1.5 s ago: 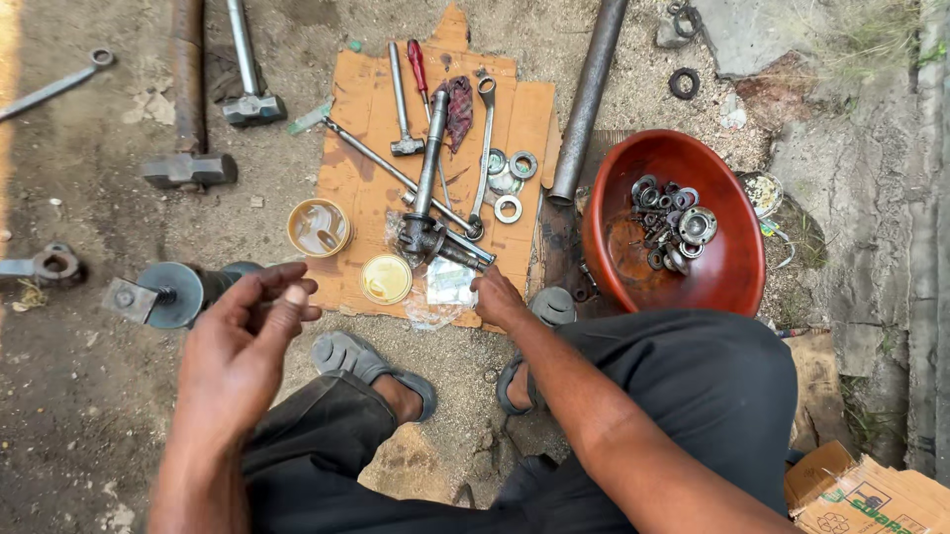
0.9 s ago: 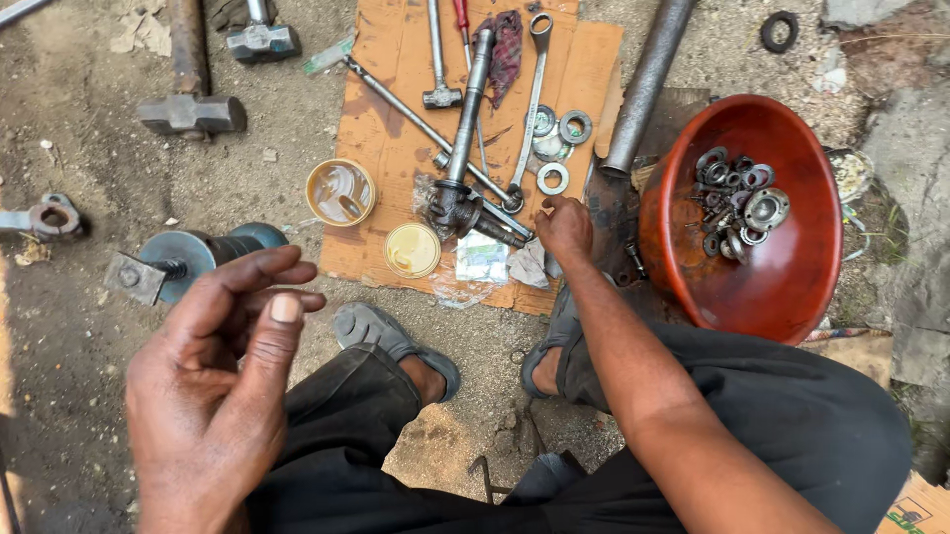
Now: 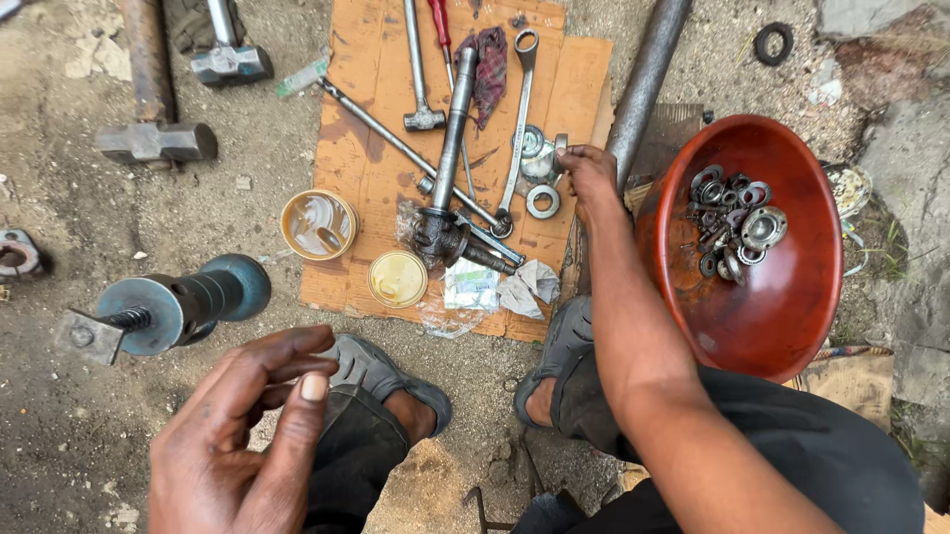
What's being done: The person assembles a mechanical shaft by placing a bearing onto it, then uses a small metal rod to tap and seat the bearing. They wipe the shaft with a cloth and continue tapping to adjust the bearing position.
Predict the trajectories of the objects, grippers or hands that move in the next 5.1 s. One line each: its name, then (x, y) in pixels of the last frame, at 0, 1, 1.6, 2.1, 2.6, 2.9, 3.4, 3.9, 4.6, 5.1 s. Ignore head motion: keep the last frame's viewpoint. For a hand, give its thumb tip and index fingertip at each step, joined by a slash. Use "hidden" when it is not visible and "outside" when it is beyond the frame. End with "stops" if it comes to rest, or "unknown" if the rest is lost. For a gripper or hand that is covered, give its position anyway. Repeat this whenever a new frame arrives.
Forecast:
steel ring bearing: (561, 153) (246, 489) outside outside outside (78, 520) outside (183, 487) outside outside
left hand: (315, 379)/(315, 339) (352, 345)/(312, 262) (166, 368)/(83, 299) outside/(31, 391) (8, 362)/(108, 293) (141, 314)/(220, 256) (179, 299)/(239, 253) (241, 295)/(248, 221) (258, 294)/(289, 243) (252, 299)/(313, 243)
right hand: (552, 151)/(553, 148) (391, 256)/(360, 279) (364, 245)/(377, 220) (340, 245)/(325, 231) (303, 301)/(296, 246) (313, 392)/(238, 330) (355, 355)/(302, 334) (334, 408)/(303, 274) (312, 358)/(370, 162) (385, 349)/(408, 159)

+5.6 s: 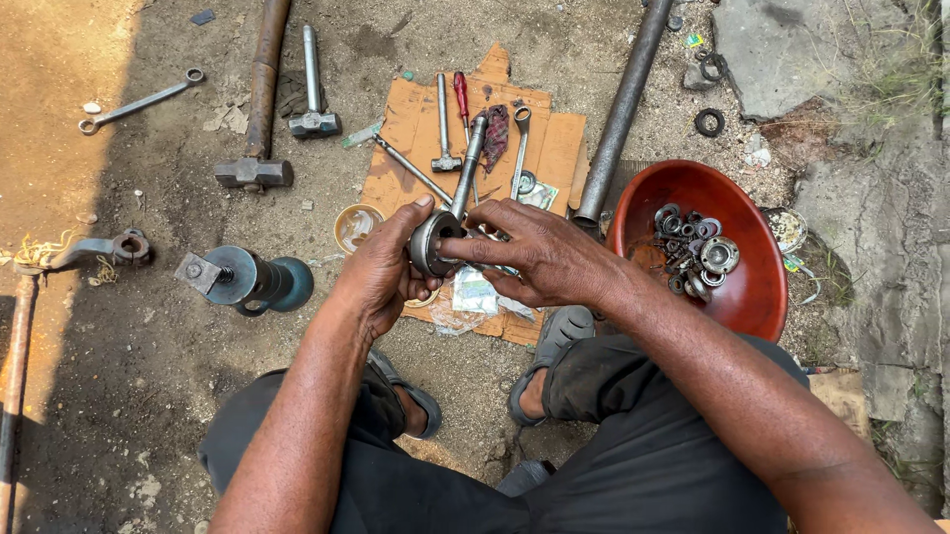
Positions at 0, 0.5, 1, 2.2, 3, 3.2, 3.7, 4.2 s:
steel ring bearing: (436, 245) (450, 244) (467, 252) (423, 273) (452, 295) (477, 306) (595, 207) (613, 212)
left hand: (422, 202)/(442, 232) (438, 201)/(455, 230) (456, 217)/(472, 231) (410, 273)/(416, 232) (469, 315)/(435, 249) (504, 322)/(463, 253) (462, 169)/(444, 145) (488, 164)/(464, 134)
right hand: (492, 273)/(443, 246) (520, 265)/(484, 249) (524, 333)/(478, 262) (472, 341)/(431, 274) (481, 279)/(475, 240) (484, 301)/(480, 261) (602, 211)/(606, 163) (620, 223)/(628, 180)

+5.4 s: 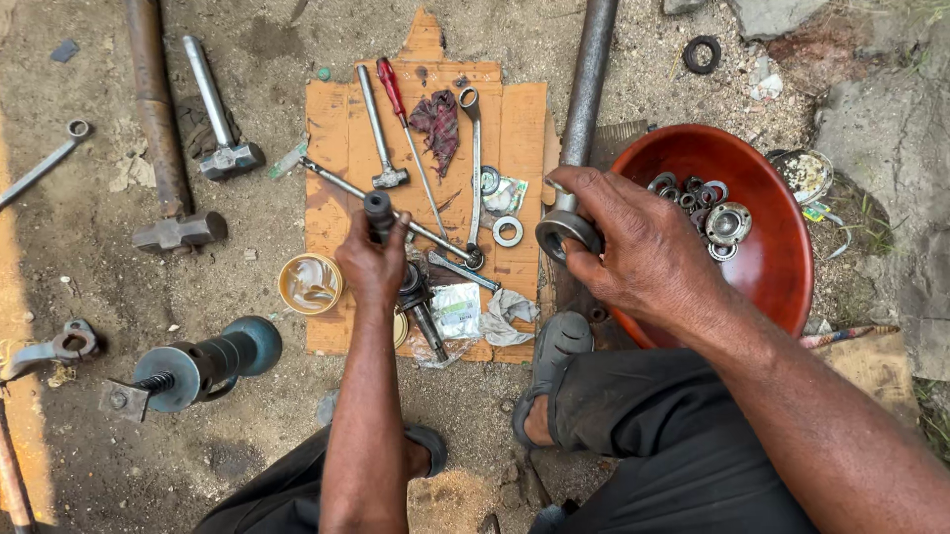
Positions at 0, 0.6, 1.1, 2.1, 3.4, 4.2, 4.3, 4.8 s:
steel ring bearing: (568, 237) (531, 241) (390, 288) (362, 256) (360, 301) (358, 294) (369, 278) (366, 249)
steel spindle shaft: (398, 264) (402, 272) (390, 293) (389, 275) (390, 267) (385, 263) (386, 260) (398, 282)
left hand: (406, 214)/(388, 214) (400, 260)/(383, 253) (393, 287)/(365, 265) (383, 280)/(362, 251) (389, 269)/(364, 242) (387, 272)/(364, 242) (389, 273)/(367, 243) (387, 278)/(368, 248)
right hand: (570, 243)/(555, 179) (530, 246)/(514, 182) (397, 284)/(393, 241) (371, 258)/(362, 224) (378, 309)/(349, 282) (374, 288)/(371, 260) (380, 274)/(389, 227) (373, 242)/(390, 211)

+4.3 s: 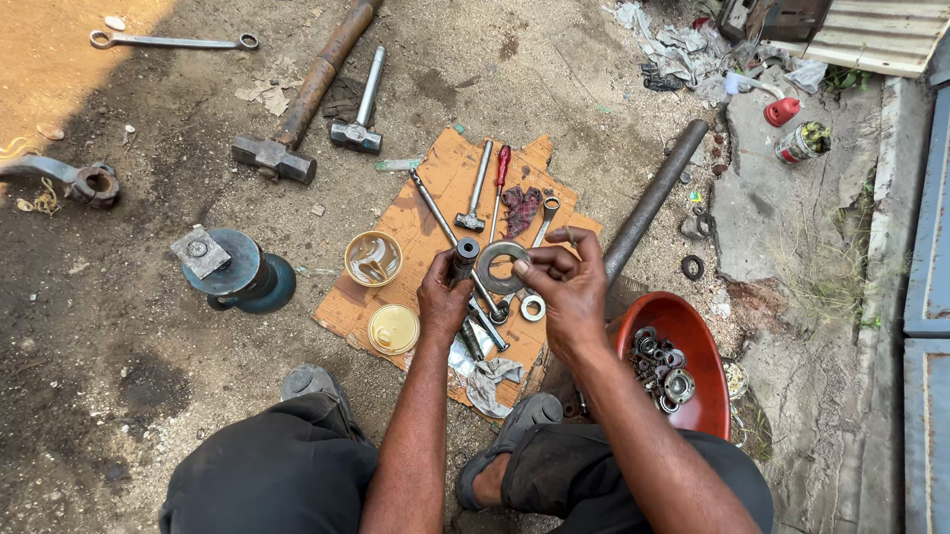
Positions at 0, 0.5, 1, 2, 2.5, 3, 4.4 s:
steel ring bearing: (502, 267) (476, 252) (473, 255) (469, 289) stops
steel spindle shaft: (463, 271) (466, 292) (465, 296) (473, 283) (473, 283) (472, 282) (482, 283)
left hand: (468, 281)/(463, 250) (469, 283)/(466, 254) (465, 284)/(466, 256) (423, 252)/(422, 258) (485, 311)/(456, 259) (484, 305)/(461, 265) (485, 304)/(473, 281)
right hand: (521, 267)/(546, 241) (492, 249)/(513, 236) (488, 253)/(506, 237) (478, 261)/(473, 224) (482, 265)/(480, 225) (474, 267)/(475, 226) (483, 269)/(494, 224)

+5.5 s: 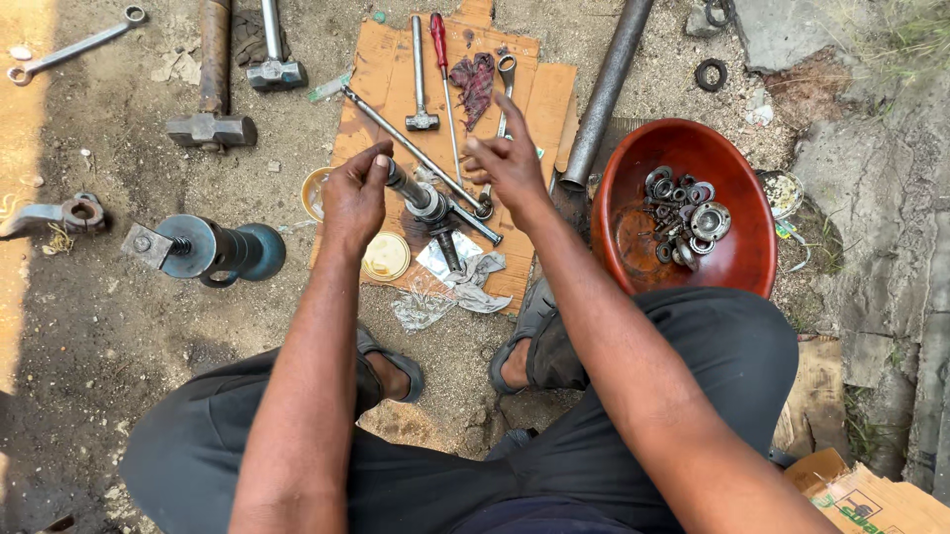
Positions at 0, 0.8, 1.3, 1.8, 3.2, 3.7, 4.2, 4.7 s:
steel spindle shaft: (413, 191) (401, 174) stops
short bluish metal rod: (475, 224) (475, 224) (475, 224) (472, 220) (444, 169) (423, 196) (407, 209) (423, 116)
crumpled grey-white cloth: (481, 283) (483, 272) (498, 281) (499, 272) (494, 288) stops
left hand: (387, 156)/(389, 140) (358, 141)/(363, 135) (354, 144)/(360, 138) (347, 141)/(352, 135) (358, 133)/(358, 129) (368, 119)/(367, 118) (375, 117)/(374, 115) (374, 125)/(371, 123)
right hand: (469, 147)/(502, 96) (481, 284)/(476, 271) (500, 264)/(497, 255) (503, 263)/(513, 247) (451, 196)/(464, 199) (442, 227)/(460, 227) (427, 224)/(444, 218) (438, 161)/(447, 171)

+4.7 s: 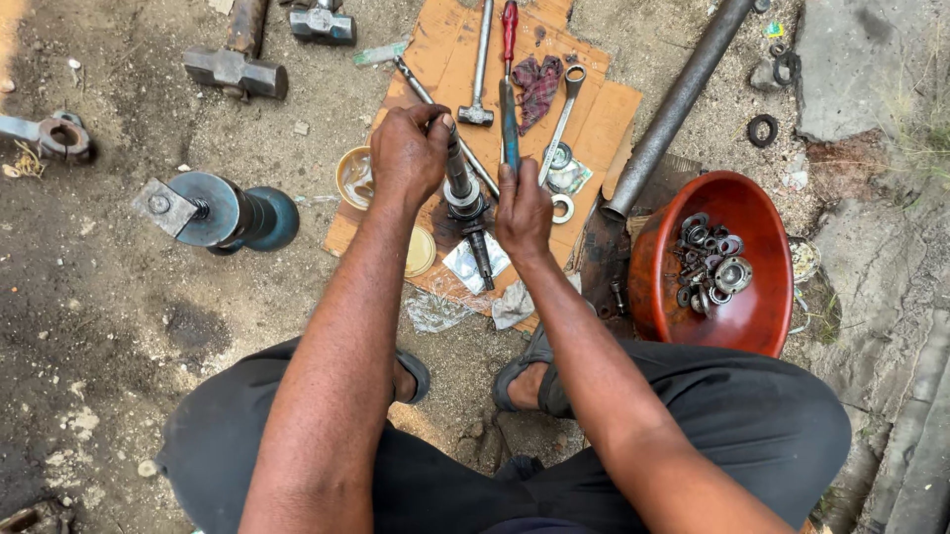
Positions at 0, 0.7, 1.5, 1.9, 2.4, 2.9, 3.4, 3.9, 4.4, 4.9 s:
short bluish metal rod: (509, 126) (444, 213) (488, 185) (438, 238) (489, 229) (482, 169) (501, 211) (494, 220) (485, 185) (501, 213)
left hand: (448, 121)/(442, 116) (450, 116)/(445, 112) (453, 116)/(447, 111) (458, 125)/(450, 118) (460, 122)/(454, 119) (470, 156)/(451, 131) (462, 128)/(442, 107) stops
right hand: (503, 171)/(507, 182) (456, 222)/(474, 222) (484, 194)/(498, 203) (451, 259)/(469, 251) (492, 246)/(503, 241) (487, 172)/(503, 178) (505, 233)/(521, 233) (496, 242)/(510, 241) (492, 178)/(511, 189) (507, 234)/(524, 238)

